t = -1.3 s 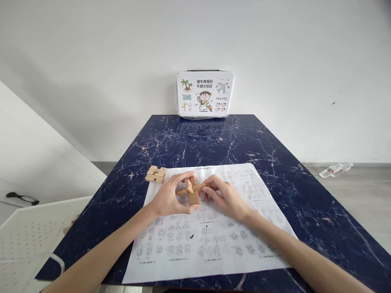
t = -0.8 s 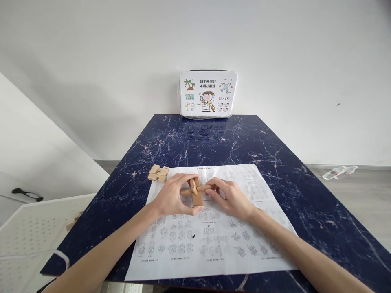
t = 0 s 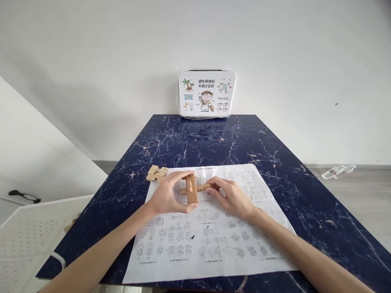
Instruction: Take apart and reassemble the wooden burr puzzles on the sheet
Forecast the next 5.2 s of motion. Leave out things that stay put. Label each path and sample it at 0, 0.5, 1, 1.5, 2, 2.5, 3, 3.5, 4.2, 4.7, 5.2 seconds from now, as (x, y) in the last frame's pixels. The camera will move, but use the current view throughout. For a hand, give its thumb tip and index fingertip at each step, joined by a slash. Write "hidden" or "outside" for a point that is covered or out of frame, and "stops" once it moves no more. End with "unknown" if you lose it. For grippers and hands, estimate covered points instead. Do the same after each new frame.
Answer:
dark wooden slotted puzzle piece: (191, 190) (177, 169) (152, 192) (161, 188) stops
wooden slotted puzzle piece: (191, 187) (191, 187) (191, 187) (191, 187) (190, 177) (196, 180) (191, 180) (166, 177) (150, 205) (157, 203) (157, 203)
light wooden notched puzzle piece: (199, 188) (197, 188) (197, 187) (197, 186) (200, 180) (204, 178) (203, 179) (202, 177) (197, 192) (192, 204) (150, 219)
left hand: (194, 204)/(196, 173) (179, 179)/(174, 152) (159, 197)/(137, 174) (189, 197)/(185, 175) (199, 186)/(194, 188) (194, 179)/(199, 178) (187, 176)/(195, 176) (162, 177)/(169, 176) (152, 201)/(140, 203) (186, 210)/(185, 212) (140, 225)/(151, 225)
right hand: (209, 188)/(207, 189) (208, 188)/(206, 188) (209, 187)/(206, 188) (208, 187)/(206, 188) (211, 181)/(210, 184) (212, 179)/(211, 184) (212, 180)/(211, 186) (214, 178)/(214, 185) (206, 184)/(207, 191) (199, 204)/(199, 206) (197, 207)/(197, 207)

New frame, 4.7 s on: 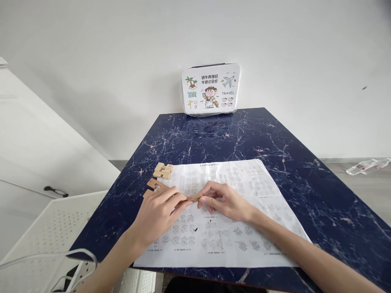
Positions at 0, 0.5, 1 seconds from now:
light wooden notched puzzle piece: (193, 198) (155, 211) (154, 203)
left hand: (188, 203)/(187, 205) (147, 216)/(156, 216) (150, 210)/(146, 201)

